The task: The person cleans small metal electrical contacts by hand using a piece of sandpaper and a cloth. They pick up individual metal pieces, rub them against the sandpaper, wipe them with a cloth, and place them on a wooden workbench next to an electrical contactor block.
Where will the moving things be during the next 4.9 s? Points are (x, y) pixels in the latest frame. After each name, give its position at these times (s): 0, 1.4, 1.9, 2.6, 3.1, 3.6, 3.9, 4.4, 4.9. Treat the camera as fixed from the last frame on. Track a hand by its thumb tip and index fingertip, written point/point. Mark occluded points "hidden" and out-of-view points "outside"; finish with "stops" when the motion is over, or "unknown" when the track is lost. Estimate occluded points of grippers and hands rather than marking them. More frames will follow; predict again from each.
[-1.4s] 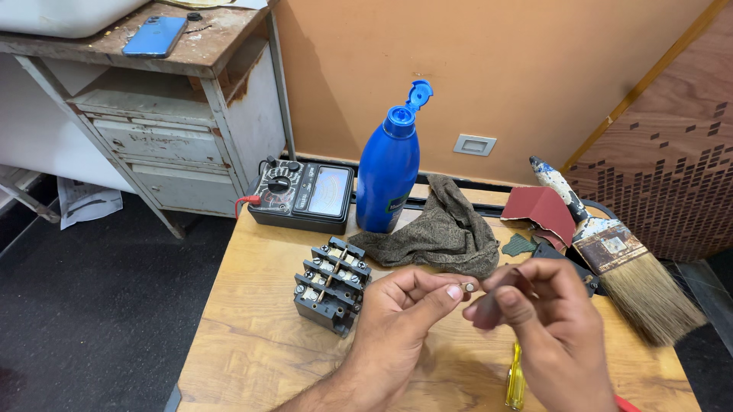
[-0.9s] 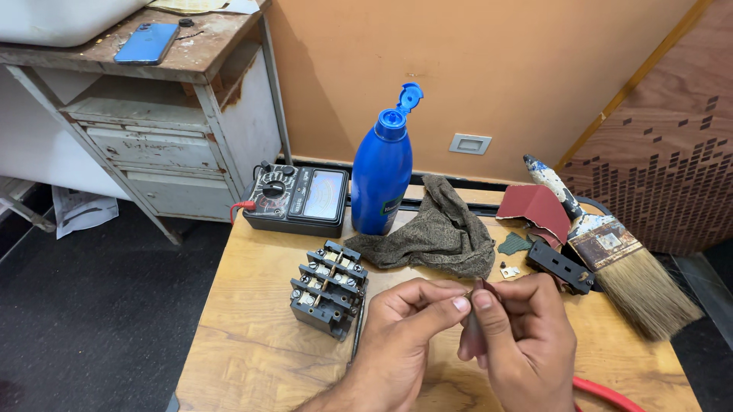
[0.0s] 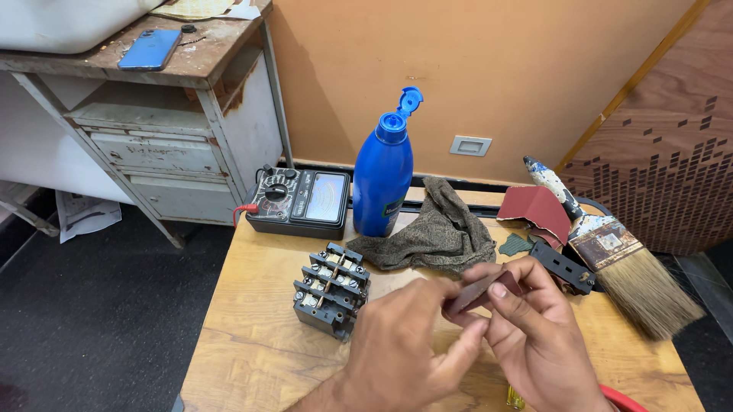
folded maroon sandpaper piece: (479, 293) (471, 318) (507, 340) (514, 302) (487, 313) (461, 323) (471, 307) (502, 297) (491, 293)
small metal electrical contact: hidden hidden hidden hidden (423, 296) (437, 301) (445, 304) (459, 310) (470, 299)
left hand: (468, 329)/(448, 300) (452, 285)/(472, 353) (474, 328)/(454, 367) (473, 325)/(473, 357) (372, 261)/(427, 243) (384, 343)/(424, 233) (439, 299)/(449, 244) (452, 297)/(455, 299) (454, 298)/(460, 292)
right hand: (501, 291)/(507, 284) (499, 319)/(512, 310) (518, 339)/(527, 340) (515, 319)/(490, 302) (462, 321)/(469, 301) (438, 336)/(442, 312) (455, 320)/(452, 315) (495, 308)/(486, 297) (489, 306)/(500, 263)

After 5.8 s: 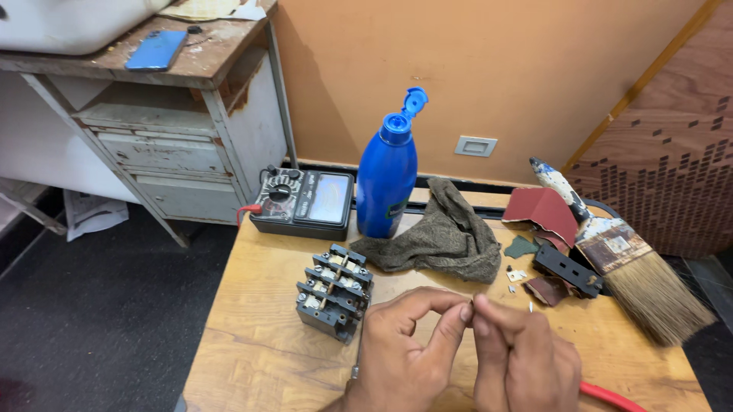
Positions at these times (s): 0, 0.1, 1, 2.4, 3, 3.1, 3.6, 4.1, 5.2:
folded maroon sandpaper piece: hidden hidden (513, 284) (497, 329) (490, 328) (488, 338) (487, 331) (487, 334) (474, 327)
small metal electrical contact: (475, 307) (475, 308) (482, 323) (480, 305) hidden hidden hidden (471, 305) hidden
left hand: (463, 309)/(464, 303) (466, 314)/(466, 309) (469, 317)/(472, 317) (472, 315)/(477, 305) (473, 320)/(481, 309) (475, 322)/(483, 308) (470, 323)/(480, 304) (461, 321)/(444, 257) (460, 327)/(457, 281)
right hand: (482, 309)/(491, 302) (485, 307)/(494, 298) (515, 261)/(499, 240) (504, 315)/(498, 297) (495, 307)/(494, 279) (494, 309)/(495, 281) (491, 303)/(497, 276) (491, 306)/(496, 280) (481, 311)/(486, 286)

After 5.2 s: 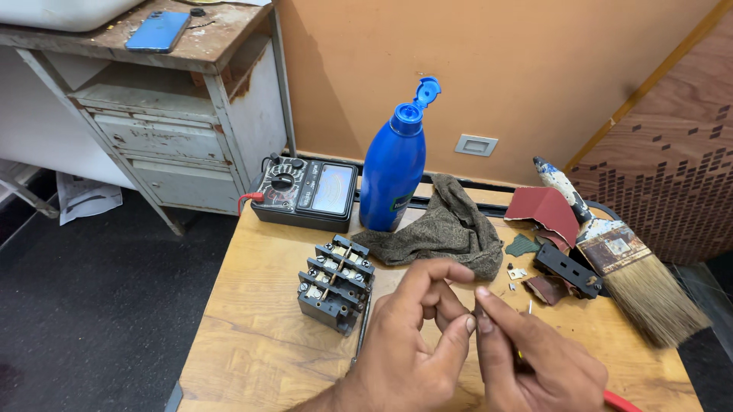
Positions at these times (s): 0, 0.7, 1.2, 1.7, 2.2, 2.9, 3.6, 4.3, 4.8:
folded maroon sandpaper piece: (479, 323) (510, 327) (523, 315) (535, 304) (546, 293) (493, 323) (497, 292) (511, 365) (502, 331)
small metal electrical contact: hidden (473, 298) (480, 307) (488, 316) (496, 325) (486, 327) (488, 326) (482, 314) (471, 299)
left hand: (466, 322)/(464, 276) (463, 315)/(449, 273) (475, 340)/(465, 299) (471, 333)/(457, 295) (485, 334)/(460, 301) (476, 335)/(459, 304) (473, 334)/(457, 300) (470, 316)/(457, 274) (455, 293)/(453, 295)
right hand: (486, 307)/(493, 282) (508, 304)/(500, 278) (491, 298)/(495, 271) (493, 294)/(498, 271) (559, 274)/(536, 255) (500, 309)/(503, 287) (509, 277)/(507, 258) (493, 329)/(488, 315) (502, 309)/(498, 280)

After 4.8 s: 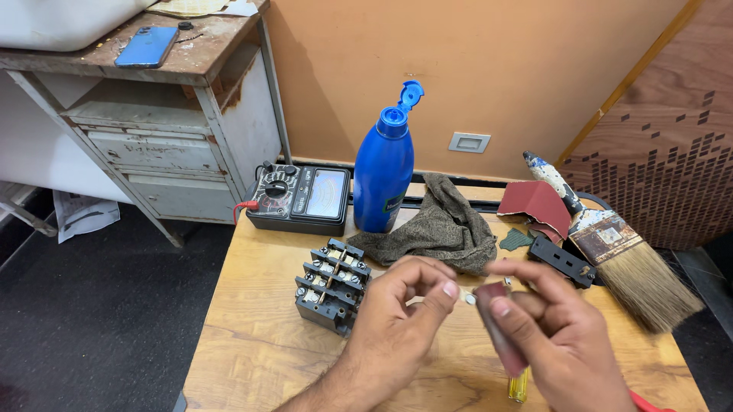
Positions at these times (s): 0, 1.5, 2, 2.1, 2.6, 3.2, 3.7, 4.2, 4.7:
folded maroon sandpaper piece: (500, 328) (500, 311) (497, 304) (495, 305) (497, 314) (501, 329) (496, 332) (536, 285) hidden
small metal electrical contact: (467, 298) hidden hidden hidden hidden hidden hidden hidden (435, 314)
left hand: (452, 292)/(450, 294) (436, 304)/(434, 311) (478, 317)/(473, 326) (476, 316)/(476, 325) (472, 316)/(475, 337) (464, 311)/(474, 350) (494, 349)/(479, 339) (453, 299)/(471, 290) (372, 270)/(438, 234)
right hand: (499, 306)/(494, 278) (516, 293)/(506, 274) (514, 301)/(516, 287) (527, 300)/(520, 280) (533, 319)/(534, 302) (534, 347)/(538, 336) (532, 335)/(529, 326) (543, 294)/(521, 279) (443, 333)/(449, 309)

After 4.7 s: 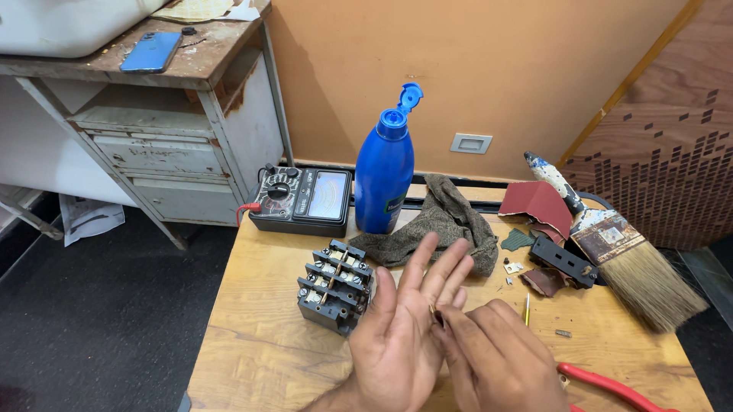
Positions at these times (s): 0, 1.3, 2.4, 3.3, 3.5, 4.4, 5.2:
folded maroon sandpaper piece: hidden (485, 305) hidden (520, 283) (536, 308) hidden (518, 291)
small metal electrical contact: (435, 314) (475, 298) hidden (506, 345) (491, 327) hidden (498, 346)
left hand: (372, 270)/(439, 234) (474, 309)/(477, 300) (475, 321)/(476, 319) (489, 341)/(492, 342) (475, 319)/(484, 326) (472, 321)/(476, 318) (485, 334)/(491, 339)
right hand: (444, 333)/(450, 309) (494, 303)/(494, 278) (493, 292)/(492, 274) (522, 262)/(501, 247) (549, 287)/(532, 261) (493, 306)/(490, 282) (534, 270)/(519, 245)

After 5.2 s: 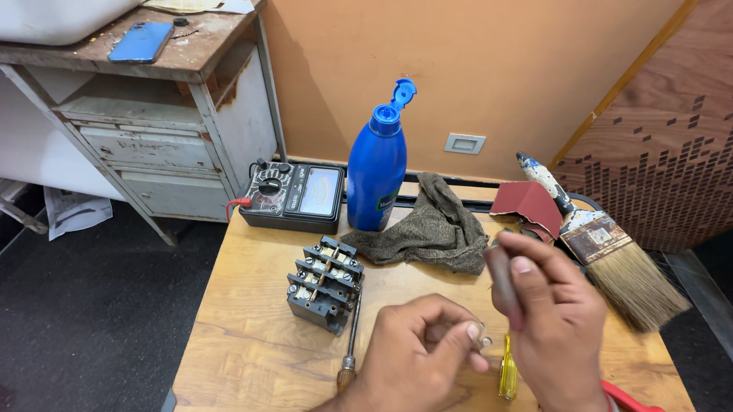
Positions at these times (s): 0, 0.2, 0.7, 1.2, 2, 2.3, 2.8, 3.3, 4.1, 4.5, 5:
folded maroon sandpaper piece: (504, 286) (518, 290) (483, 306) (496, 301) (496, 306) (503, 324) (495, 338) (482, 317) (467, 313) (504, 311) (492, 316)
small metal electrical contact: (483, 340) (479, 325) (477, 319) (468, 309) (467, 305) (472, 315) (471, 324) (469, 326) (477, 355) (471, 335) (476, 333)
left hand: (471, 329)/(476, 333) (463, 314)/(470, 320) (462, 309)/(467, 313) (457, 304)/(457, 305) (454, 299)/(457, 300) (458, 309)/(464, 312) (462, 312)/(466, 321) (458, 313)/(461, 322) (468, 338)/(474, 345) (463, 322)/(462, 332) (466, 316)/(466, 325)
right hand: (520, 265)/(506, 240) (536, 271)/(524, 237) (493, 303)/(477, 274) (516, 283)/(493, 270) (506, 300)/(504, 279) (509, 317)/(505, 289) (492, 319)/(483, 306) (491, 321)/(487, 309) (480, 320)/(471, 301) (515, 321)/(508, 300) (494, 325)/(493, 301)

